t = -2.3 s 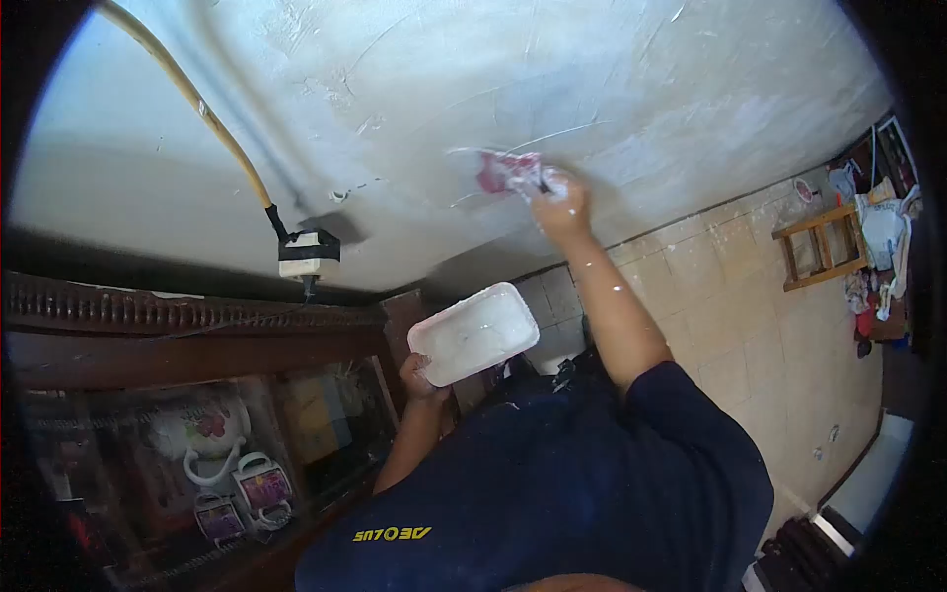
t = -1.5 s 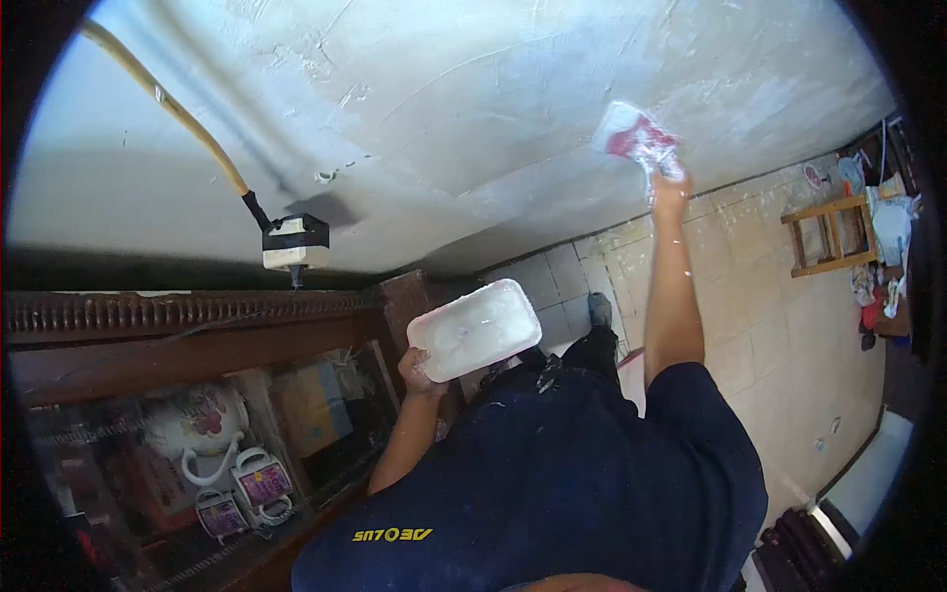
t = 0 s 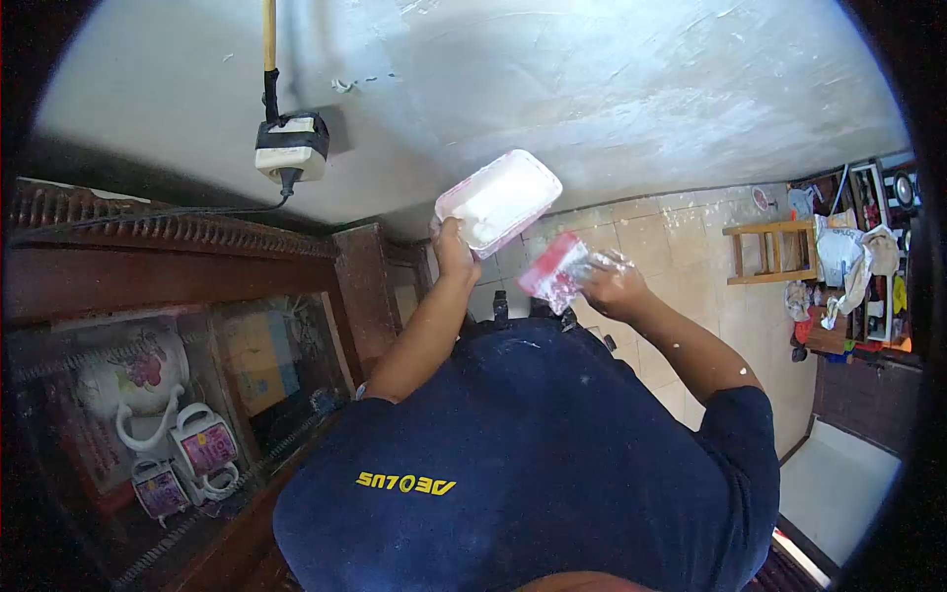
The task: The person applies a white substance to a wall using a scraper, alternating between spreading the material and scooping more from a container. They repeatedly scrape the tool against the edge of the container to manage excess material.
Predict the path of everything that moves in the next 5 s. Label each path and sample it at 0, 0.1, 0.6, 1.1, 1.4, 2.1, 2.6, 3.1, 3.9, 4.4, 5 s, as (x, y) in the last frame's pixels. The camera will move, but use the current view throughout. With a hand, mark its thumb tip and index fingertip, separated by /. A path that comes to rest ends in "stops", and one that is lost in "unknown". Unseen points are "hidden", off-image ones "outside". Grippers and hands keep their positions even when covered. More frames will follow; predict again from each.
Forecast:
red plastic scraper: (561, 271) (573, 272) (495, 130) (483, 46) (703, 89) (697, 116) (491, 251) (465, 135) (518, 156) (649, 129) (527, 264)
rectangular plastic tub of white putty: (499, 203) (493, 197) (481, 226) (472, 231) (471, 237) (466, 242) (466, 210) (430, 238) (463, 228) (453, 252) (439, 223)
left hand: (460, 221)/(459, 199) (453, 219)/(455, 198) (438, 247)/(438, 214) (427, 253)/(432, 221) (426, 257)/(431, 221) (423, 266)/(431, 228) (421, 243)/(428, 214) (394, 269)/(398, 231) (419, 254)/(425, 223) (411, 278)/(416, 245) (402, 256)/(399, 226)
right hand: (586, 288)/(574, 278) (600, 284)/(589, 274) (519, 157)/(523, 144) (523, 71)/(537, 72) (706, 123)/(710, 115) (704, 149)/(711, 145) (515, 261)/(511, 254) (485, 157)/(489, 146) (542, 180)/(546, 170) (653, 158)/(655, 160) (544, 273)/(538, 262)

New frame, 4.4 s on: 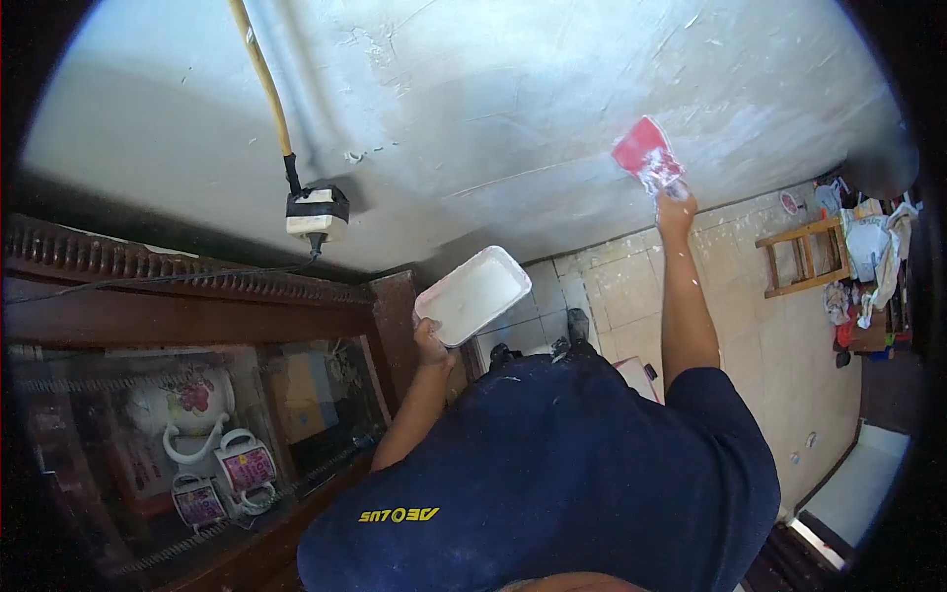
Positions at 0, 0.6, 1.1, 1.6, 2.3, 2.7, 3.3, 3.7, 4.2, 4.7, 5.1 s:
red plastic scraper: (650, 157) (541, 303) (416, 143) (581, 139) (537, 119) (657, 55) outside (415, 53) (747, 96) (616, 328) (674, 286)
rectangular plastic tub of white putty: (473, 296) (459, 270) (464, 290) (469, 281) (472, 283) (469, 284) (481, 276) (487, 277) (505, 267) (563, 232) (595, 271)
left hand: (436, 321)/(440, 291) (426, 302)/(424, 274) (427, 317)/(430, 285) (433, 310)/(431, 278) (437, 311)/(438, 277) (430, 313)/(430, 282) (440, 307)/(441, 274) (447, 304)/(448, 271) (460, 287)/(464, 258) (522, 253)/(518, 223) (553, 277)/(548, 241)
right hand: (657, 185)/(660, 187) (558, 310)/(552, 300) (455, 167)/(460, 152) (603, 174)/(608, 169) (577, 162)/(581, 147) (670, 97)/(669, 79) (648, 48)/(656, 38) (493, 71)/(505, 63) (750, 135)/(748, 115) (628, 340)/(625, 335) (692, 274)/(704, 268)

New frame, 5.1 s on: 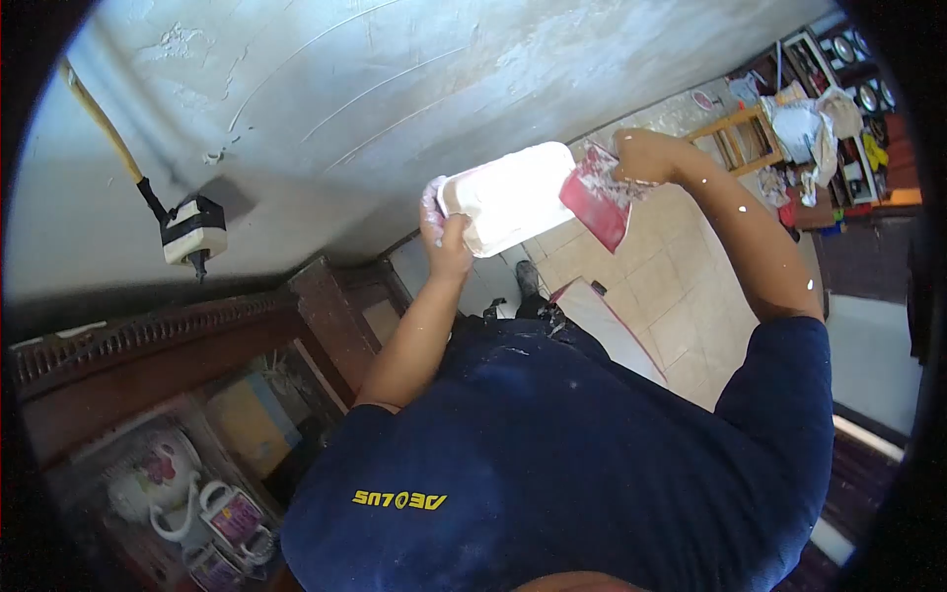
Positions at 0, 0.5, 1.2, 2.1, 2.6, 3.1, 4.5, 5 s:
red plastic scraper: (601, 192) (598, 214) (557, 148) hidden hidden hidden hidden outside
rectangular plastic tub of white putty: (507, 198) (542, 191) (492, 144) (377, 81) (375, 114) (406, 167) (460, 194) (445, 199)
left hand: (463, 216)/(447, 180) (512, 202)/(488, 174) (443, 154)/(432, 132) (260, 159)/(302, 100) (285, 176)/(313, 127) (334, 213)/(345, 171) (388, 240)/(402, 204) (378, 246)/(391, 211)
right hand: (619, 175)/(631, 166) (611, 204)/(613, 208) (584, 140)/(563, 115) unknown

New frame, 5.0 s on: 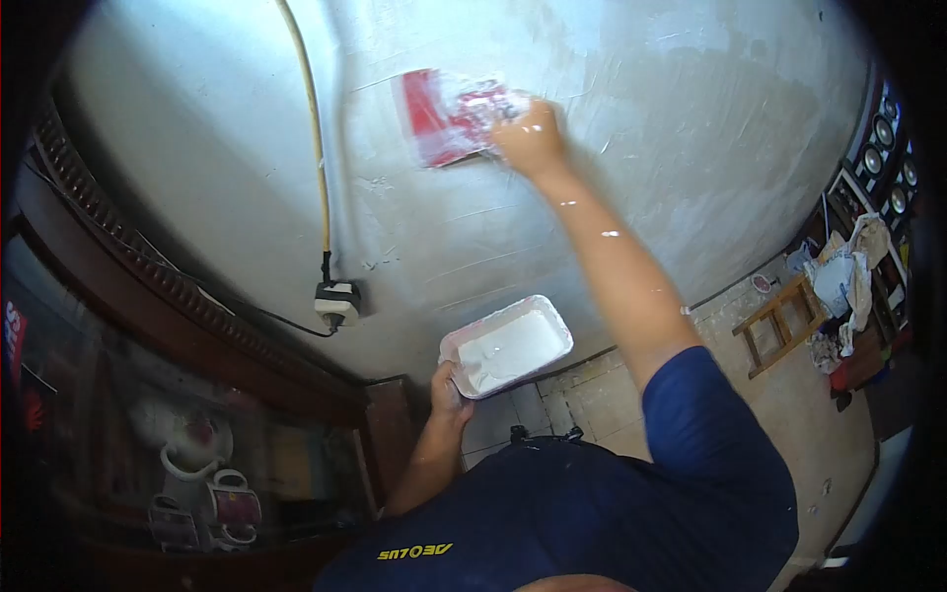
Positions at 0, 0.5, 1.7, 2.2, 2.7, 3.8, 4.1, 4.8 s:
red plastic scraper: (459, 115) (381, 193) (471, 210) (579, 190) (591, 208) (502, 166) (540, 177) (465, 161)
rectangular plastic tub of white putty: (506, 346) (491, 363) (466, 366) (460, 385) (465, 391) (471, 397) (469, 402) (459, 404)
left hand: (455, 364)/(469, 346) (442, 374)/(459, 356) (421, 386)/(434, 364) (424, 413)/(429, 387) (432, 422)/(436, 396) (440, 428)/(440, 403) (438, 434)/(437, 407) (431, 439)/(430, 412)
right hand: (507, 116)/(526, 118) (429, 183)/(440, 176) (505, 219)/(512, 212) (593, 210)/(597, 208) (603, 222)/(605, 219) (535, 184)/(541, 178) (563, 191)/(565, 184) (497, 165)/(501, 148)

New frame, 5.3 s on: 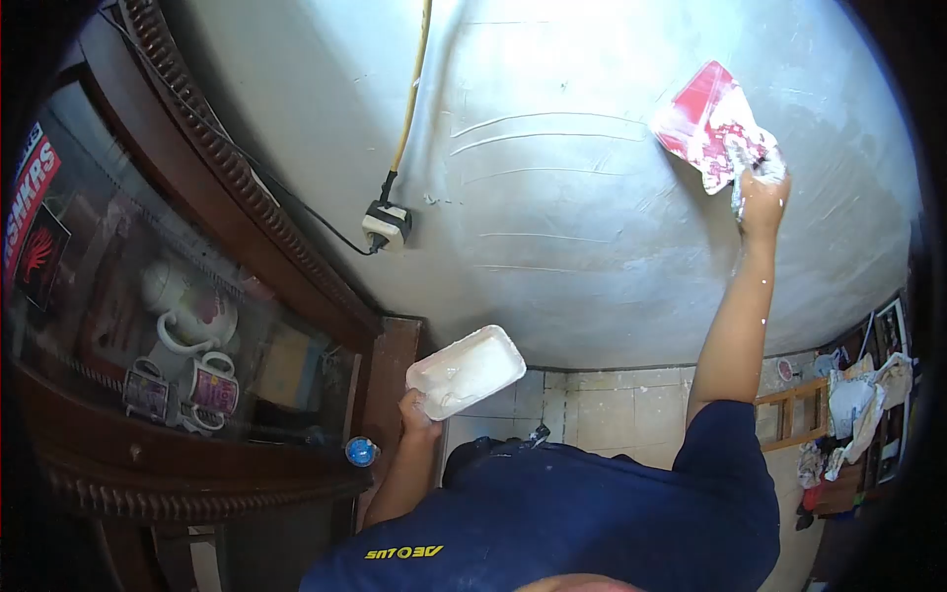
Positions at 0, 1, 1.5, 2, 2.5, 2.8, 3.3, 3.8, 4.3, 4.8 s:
red plastic scraper: (713, 129) (575, 290) (569, 232) (526, 80) (535, 292) (587, 83) (558, 300) (559, 157) (635, 160) (574, 292)
rectangular plastic tub of white putty: (466, 371) (499, 330) (499, 331) (478, 327) (453, 342) (467, 339) (460, 346) (470, 340) (468, 343) (470, 349)
left hand: (421, 392)/(436, 365) (455, 334)/(470, 316) (454, 331)/(472, 314) (432, 332)/(451, 315) (414, 347)/(434, 328) (424, 343)/(442, 326) (419, 347)/(443, 327) stops
right hand: (727, 141)/(731, 121) (600, 292)/(607, 277) (579, 249)/(594, 230) (536, 108)/(548, 97) (550, 302)/(551, 291) (615, 93)/(618, 79) (569, 309)/(571, 298) (569, 176)/(574, 166) (656, 188)/(653, 171) (590, 300)/(592, 292)

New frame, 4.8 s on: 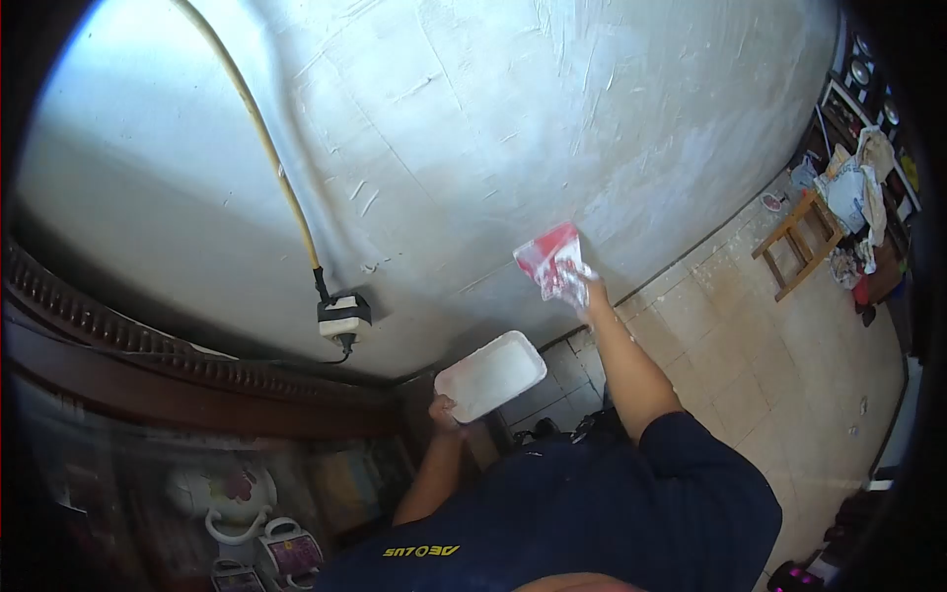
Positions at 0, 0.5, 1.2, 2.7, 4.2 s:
red plastic scraper: (555, 265) (538, 34) (517, 135) (513, 302) (493, 304)
rectangular plastic tub of white putty: (491, 376) (492, 367) (487, 367) (472, 377) (485, 396)
right hand: (574, 264)/(571, 255) (583, 32)/(572, 21) (562, 160)/(549, 138) (531, 302)/(527, 291) (510, 309)/(507, 300)

